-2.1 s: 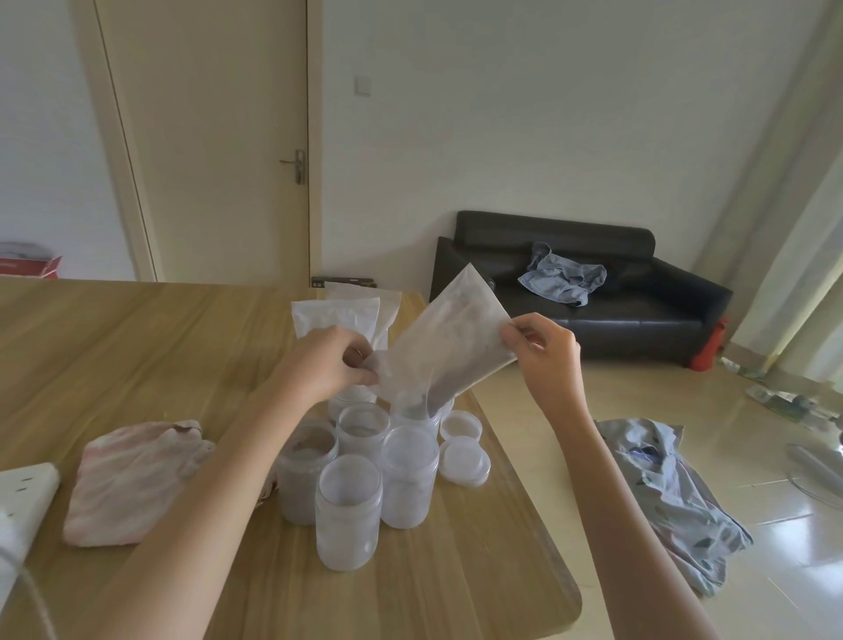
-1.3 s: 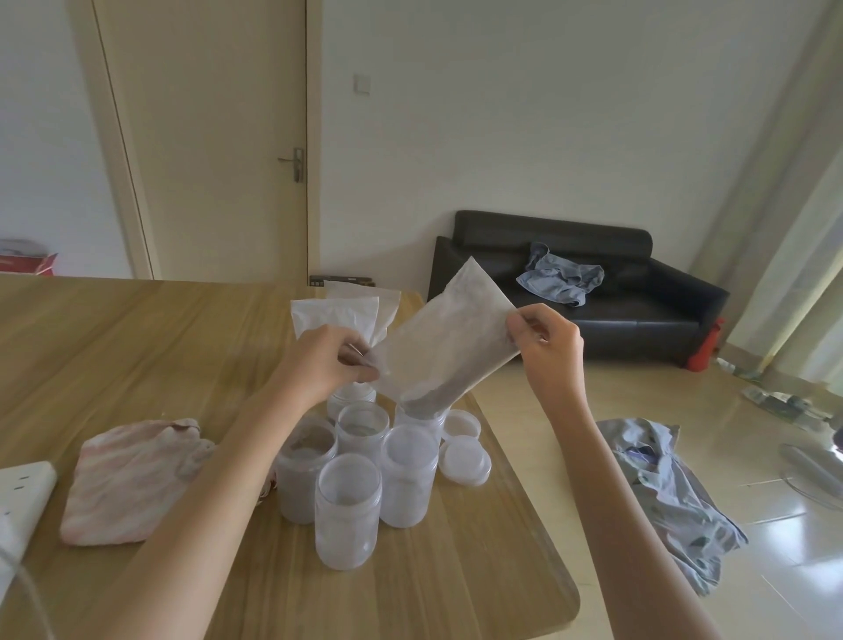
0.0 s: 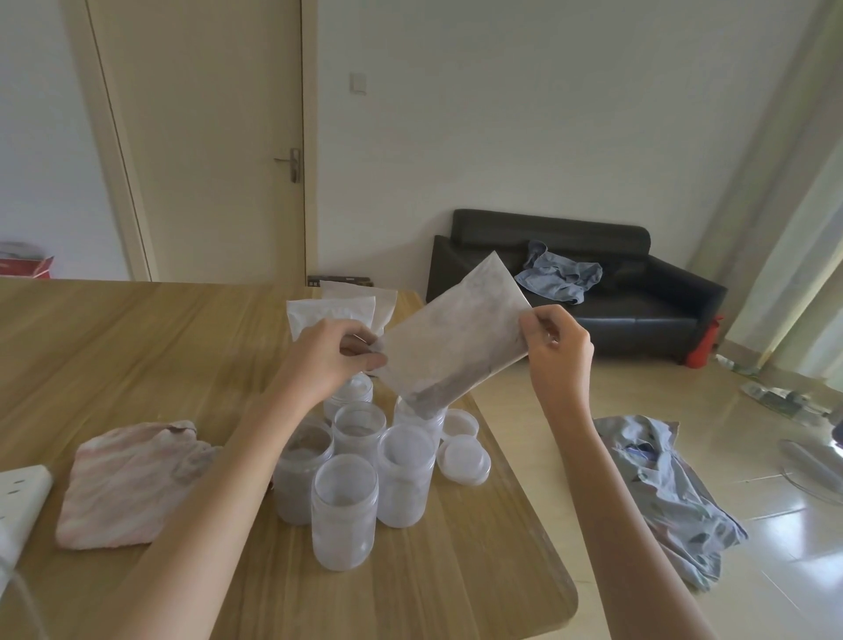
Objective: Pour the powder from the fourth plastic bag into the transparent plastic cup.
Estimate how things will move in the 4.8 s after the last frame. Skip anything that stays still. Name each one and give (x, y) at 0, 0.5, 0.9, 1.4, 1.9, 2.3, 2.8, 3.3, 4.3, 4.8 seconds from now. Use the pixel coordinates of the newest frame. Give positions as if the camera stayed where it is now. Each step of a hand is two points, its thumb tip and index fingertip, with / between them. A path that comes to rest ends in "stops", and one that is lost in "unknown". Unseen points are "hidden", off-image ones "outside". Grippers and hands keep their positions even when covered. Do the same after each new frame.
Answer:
left hand: (386, 361)/(379, 350) (385, 362)/(379, 351) (384, 362)/(378, 352) (382, 364)/(377, 354) (384, 362)/(378, 352) (384, 363)/(378, 355) (384, 366)/(378, 357) (380, 370)/(375, 364) (383, 373)/(376, 368) (380, 380)/(374, 372)
right hand: (528, 313)/(520, 318) (528, 312)/(520, 317) (525, 311)/(518, 316) (526, 310)/(519, 315) (525, 311)/(516, 314) (526, 309)/(519, 312) (520, 307)/(510, 309) (514, 306)/(505, 307) (518, 299)/(509, 298) (508, 295)/(498, 293)

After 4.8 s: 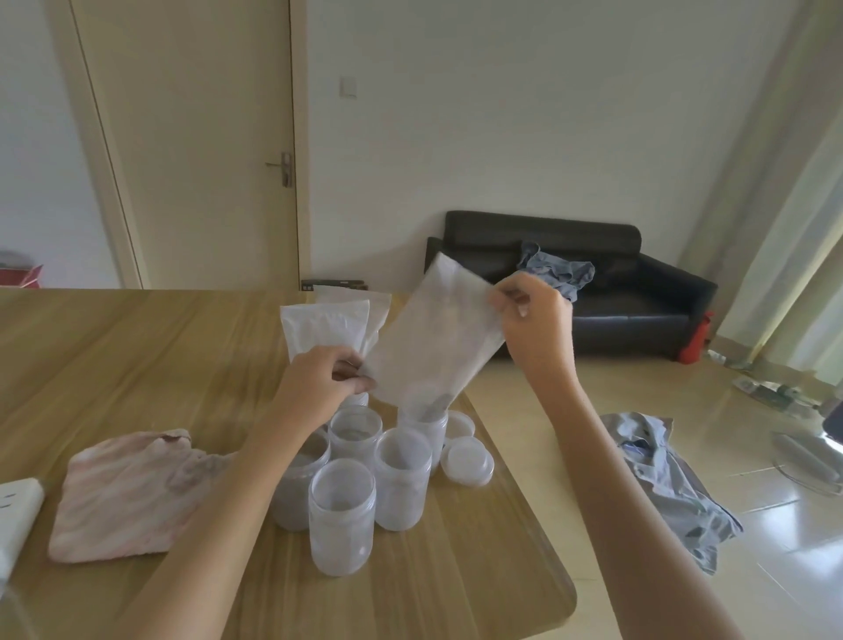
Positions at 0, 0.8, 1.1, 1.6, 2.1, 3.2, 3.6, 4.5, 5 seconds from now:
translucent plastic powder bag: (433, 334) (428, 328) (428, 331) (430, 333) (431, 326) (451, 324) (450, 329) (438, 323) (437, 329)
left hand: (375, 384)/(369, 376) (365, 383)/(363, 379) (366, 386)/(358, 372) (366, 383)/(364, 381) (367, 382)/(365, 375) (396, 366)/(387, 369) (408, 374)/(403, 381) (400, 384)/(397, 382) (399, 388)/(399, 390)
right hand: (501, 296)/(491, 294) (519, 287)/(504, 298) (515, 297)/(506, 298) (515, 286)/(505, 289) (503, 279)/(495, 285) (506, 299)/(506, 314) (502, 302)/(502, 316) (489, 279)/(486, 279) (487, 277)/(482, 275)

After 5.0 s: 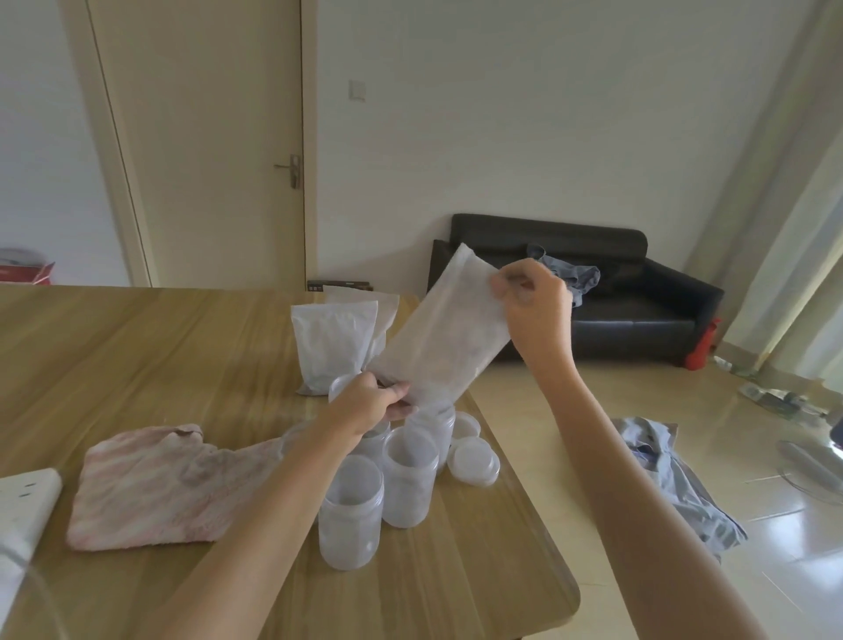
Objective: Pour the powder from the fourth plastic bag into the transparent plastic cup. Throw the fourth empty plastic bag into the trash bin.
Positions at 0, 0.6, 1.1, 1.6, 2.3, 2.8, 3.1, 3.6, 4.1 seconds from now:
translucent plastic powder bag: (445, 330) (442, 317) (438, 312) (452, 308) (576, 358) (716, 577) outside outside outside
left hand: (407, 387)/(407, 390) (414, 383)/(429, 390) (414, 381)/(432, 388) (432, 367)/(450, 375) (513, 417)/(505, 418) (639, 598)/(624, 593) outside outside outside
right hand: (495, 280)/(490, 278) (488, 350)/(448, 343) (497, 345)/(465, 352) (481, 346)/(446, 360) (602, 417)/(594, 424) outside outside outside outside

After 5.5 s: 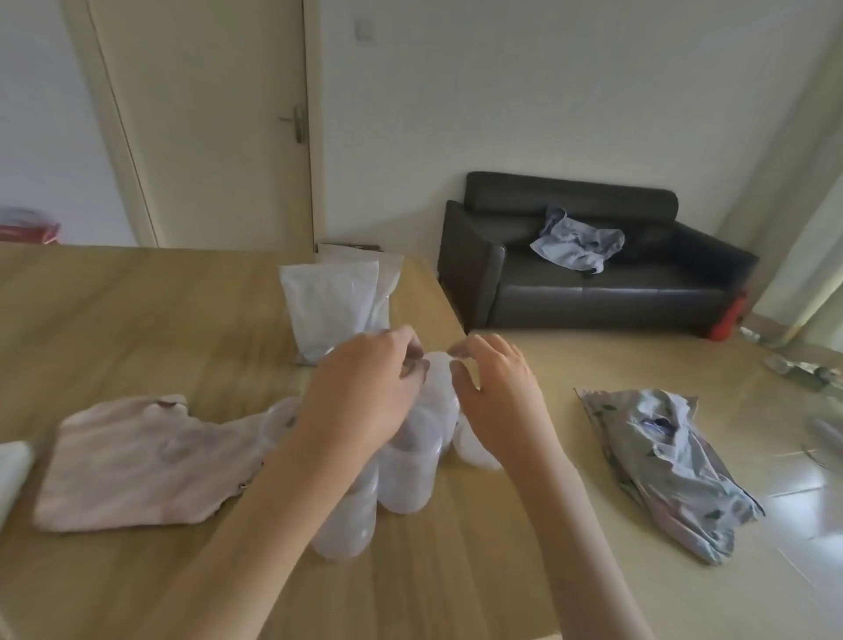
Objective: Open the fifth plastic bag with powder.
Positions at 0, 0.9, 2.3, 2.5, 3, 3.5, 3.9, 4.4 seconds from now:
translucent plastic powder bag: (329, 307) (340, 318) (339, 335) (340, 338) (336, 338) stops
left hand: (427, 348)/(421, 345) (316, 287)/(322, 283) (346, 279)/(346, 293) (347, 287)/(352, 299) (361, 279)/(349, 299) (344, 290)/(341, 306) (344, 297)/(342, 316) (339, 295)/(318, 317)
right hand: (459, 361)/(451, 349) (379, 300)/(386, 306) (347, 279)/(357, 315) (346, 287)/(352, 315) (354, 303)/(344, 309) (348, 302)/(343, 310) (341, 299)/(339, 309) (348, 304)/(347, 315)

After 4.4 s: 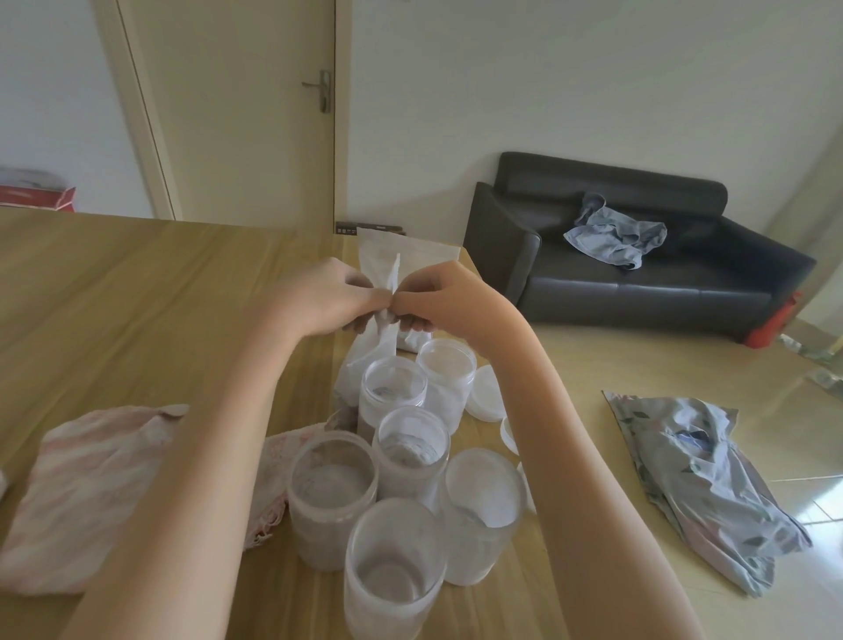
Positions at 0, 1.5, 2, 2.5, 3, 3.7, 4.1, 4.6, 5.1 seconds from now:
translucent plastic powder bag: (369, 346) (366, 340) (366, 334) (388, 233) (411, 208) (538, 361) (542, 428) (546, 418) (545, 421)
left hand: (386, 295)/(360, 323) (388, 267)/(364, 313) (351, 293)/(346, 309) (370, 162)/(379, 207) (360, 100)/(383, 141) (550, 330)/(535, 317) (547, 318)/(531, 375) (541, 315)/(560, 341) (554, 314)/(567, 348)
right hand: (396, 307)/(395, 321) (410, 289)/(414, 297) (411, 311)/(413, 320) (383, 278)/(400, 282) (433, 217)/(378, 251) (697, 283)/(648, 356) (734, 416)/(585, 415) (695, 463)/(672, 452) (694, 464)/(676, 452)

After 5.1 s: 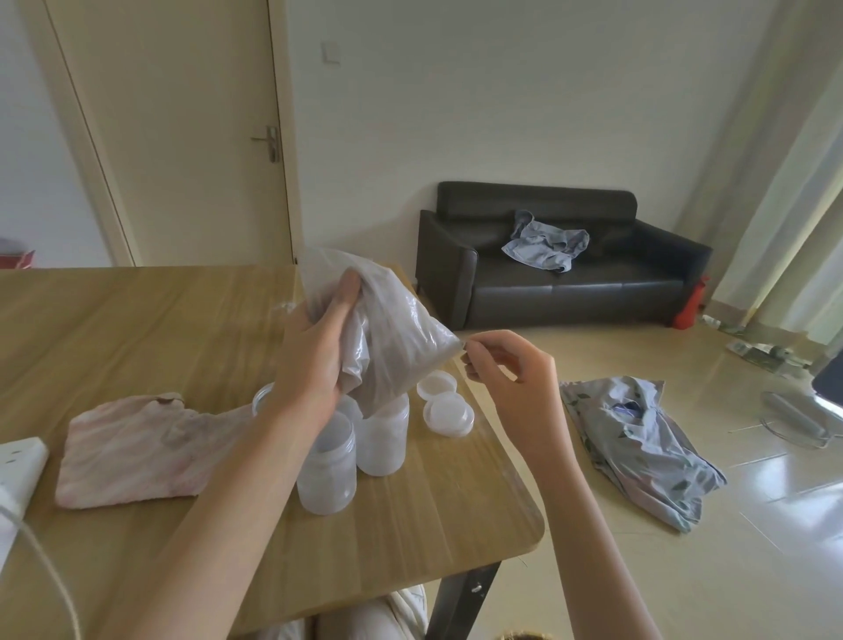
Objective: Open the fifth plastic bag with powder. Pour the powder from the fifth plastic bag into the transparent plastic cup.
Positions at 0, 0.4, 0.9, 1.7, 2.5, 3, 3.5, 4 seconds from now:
translucent plastic powder bag: (381, 330) (381, 328) (381, 327) (405, 303) (413, 316) (399, 328) (444, 325) (437, 326)
left hand: (360, 268)/(380, 288) (361, 265)/(381, 287) (363, 265)/(382, 286) (367, 279)/(384, 279) (373, 276)/(376, 327) (368, 289)/(377, 331) (402, 384)/(395, 330) (377, 342)/(381, 346)
right hand: (473, 350)/(464, 345) (474, 347)/(464, 342) (475, 345)/(465, 340) (530, 241)/(522, 242) (514, 309)/(502, 309) (464, 339)/(446, 363) (521, 286)/(514, 327) (511, 267)/(510, 306)

